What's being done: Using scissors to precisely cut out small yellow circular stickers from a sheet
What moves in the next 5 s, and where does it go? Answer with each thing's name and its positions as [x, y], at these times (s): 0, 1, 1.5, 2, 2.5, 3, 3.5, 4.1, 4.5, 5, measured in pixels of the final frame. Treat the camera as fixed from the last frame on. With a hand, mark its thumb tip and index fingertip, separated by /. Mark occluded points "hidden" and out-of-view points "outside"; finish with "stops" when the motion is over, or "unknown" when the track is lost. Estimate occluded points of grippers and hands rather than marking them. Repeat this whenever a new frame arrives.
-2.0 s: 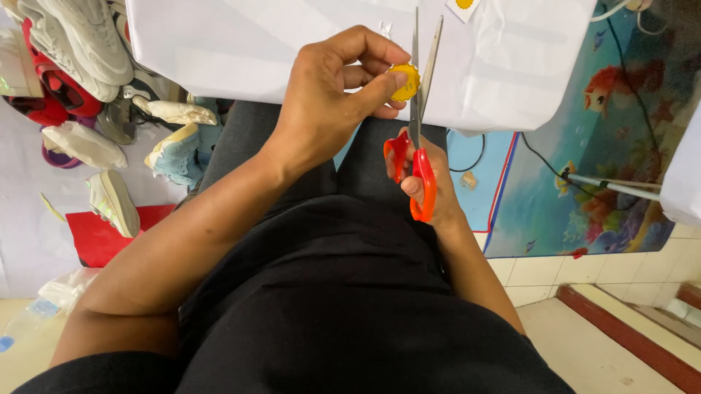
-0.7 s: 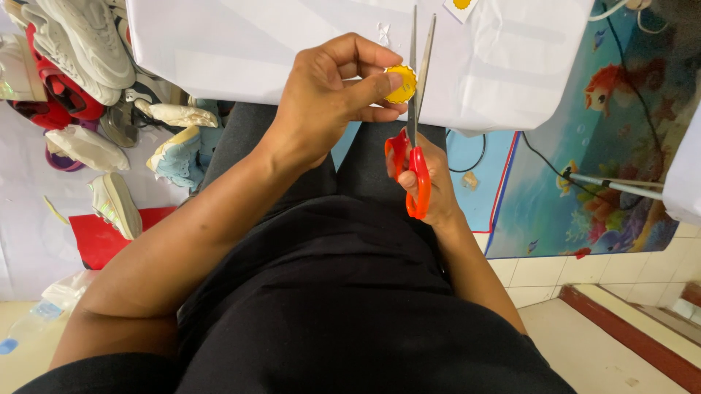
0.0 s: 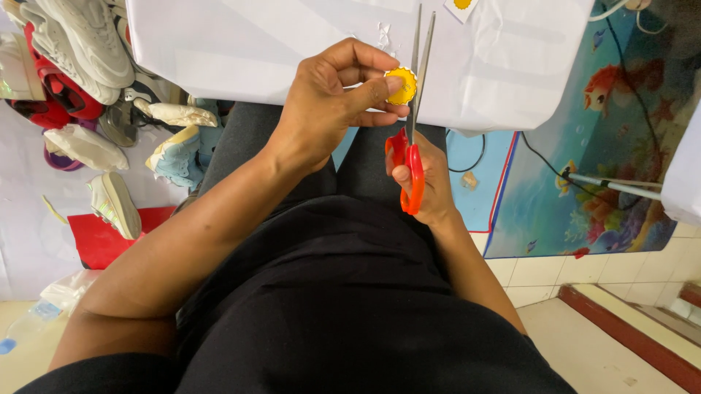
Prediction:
left hand: [401, 81]/[396, 72] [396, 80]/[401, 60] [396, 80]/[403, 59] [396, 81]/[402, 57] [397, 86]/[397, 63] [396, 88]/[393, 67] [388, 74]/[398, 48] [395, 80]/[392, 66] stops

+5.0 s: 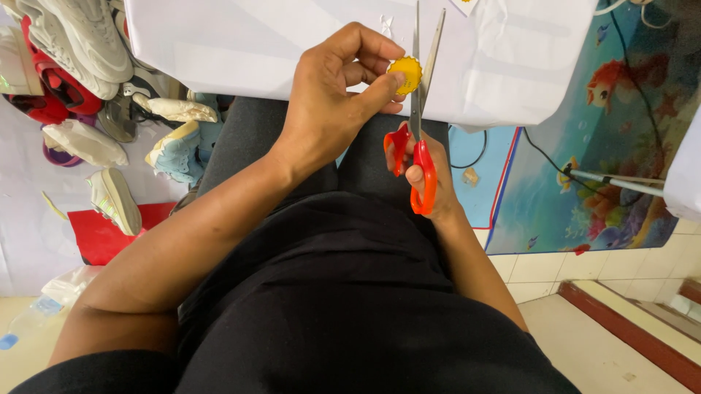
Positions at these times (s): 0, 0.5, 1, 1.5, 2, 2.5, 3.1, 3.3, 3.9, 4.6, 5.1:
round yellow sticker: [404, 76] [402, 78] [401, 78] [399, 76] [401, 78] [400, 77] [398, 73] [398, 74] [397, 75] [399, 77] [391, 64]
left hand: [404, 72]/[399, 62] [402, 75]/[400, 65] [401, 75]/[399, 66] [400, 73]/[398, 64] [401, 82]/[392, 66] [399, 78]/[392, 63] [395, 70]/[394, 56] [396, 71]/[392, 59] [396, 72]/[393, 63] [397, 75]/[389, 65] [388, 65]/[392, 45]
right hand: [413, 166]/[391, 170] [413, 166]/[390, 170] [411, 167]/[390, 166] [408, 165]/[387, 170] [404, 160]/[386, 165] [399, 156]/[388, 166] [402, 164]/[388, 168] [404, 165]/[387, 168] [402, 164]/[386, 169] [400, 158]/[385, 167] [400, 158]/[386, 165]

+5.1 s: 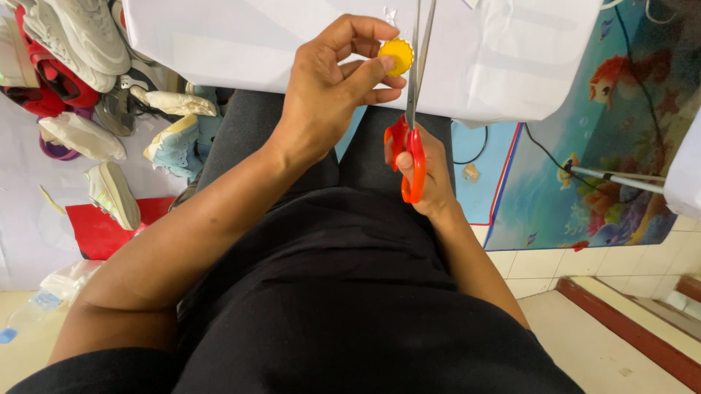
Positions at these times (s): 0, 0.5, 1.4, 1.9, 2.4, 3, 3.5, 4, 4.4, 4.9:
round yellow sticker: [395, 57] [402, 60] [404, 63] [405, 62] [404, 65] [404, 66] [404, 67] [406, 66] [404, 65] [404, 71]
left hand: [391, 58]/[396, 37] [394, 72]/[410, 39] [397, 76]/[413, 41] [396, 76]/[412, 41] [398, 75]/[411, 43] [397, 78]/[413, 44] [395, 77]/[411, 44] [398, 77]/[415, 44] [401, 77]/[414, 45] [404, 80]/[407, 54]
right hand: [403, 154]/[387, 161] [403, 157]/[386, 164] [407, 159]/[387, 163] [409, 159]/[389, 166] [410, 160]/[387, 166] [409, 161]/[387, 167] [410, 167]/[391, 166] [413, 167]/[391, 165] [411, 162]/[386, 167] [408, 161]/[387, 164]

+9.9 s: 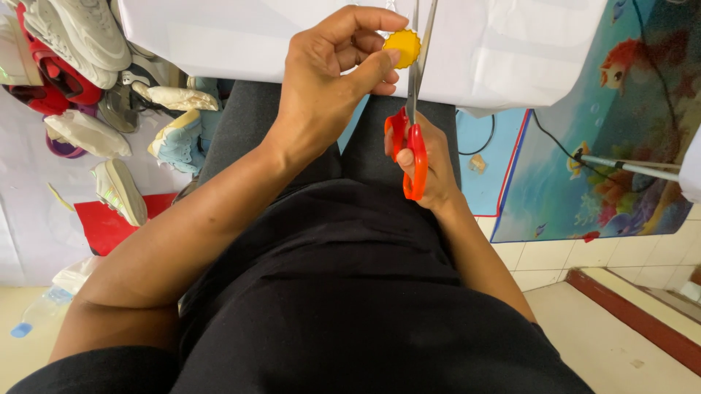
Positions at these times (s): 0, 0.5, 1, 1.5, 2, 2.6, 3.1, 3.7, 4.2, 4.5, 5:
left hand: [395, 55]/[404, 29] [394, 56]/[407, 27] [394, 57]/[408, 29] [396, 57]/[403, 29] [399, 60]/[399, 34] [400, 64]/[398, 39] [402, 67]/[397, 44] [392, 53]/[400, 25] [396, 55]/[402, 34] [396, 58]/[402, 38] [396, 62]/[403, 42]

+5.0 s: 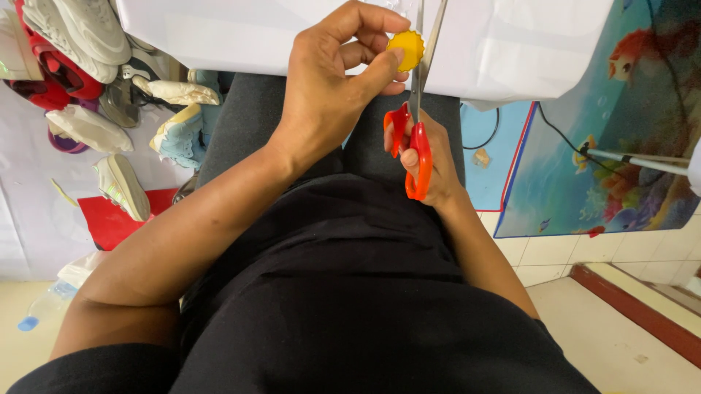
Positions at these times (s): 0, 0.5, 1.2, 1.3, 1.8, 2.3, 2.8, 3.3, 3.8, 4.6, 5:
left hand: [400, 53]/[407, 31] [400, 53]/[408, 35] [401, 52]/[408, 32] [400, 51]/[407, 32] [401, 52]/[408, 32] [400, 52]/[407, 33] [399, 52]/[407, 32] [403, 47]/[408, 31] [400, 49]/[404, 29] [404, 51]/[407, 29] [403, 41]/[417, 20]
right hand: [410, 151]/[389, 150] [409, 151]/[388, 150] [410, 152]/[387, 146] [410, 152]/[387, 146] [411, 151]/[386, 145] [410, 152]/[386, 144] [409, 153]/[387, 148] [407, 149]/[389, 151] [406, 147]/[388, 150] [415, 156]/[388, 153] [422, 163]/[386, 162]

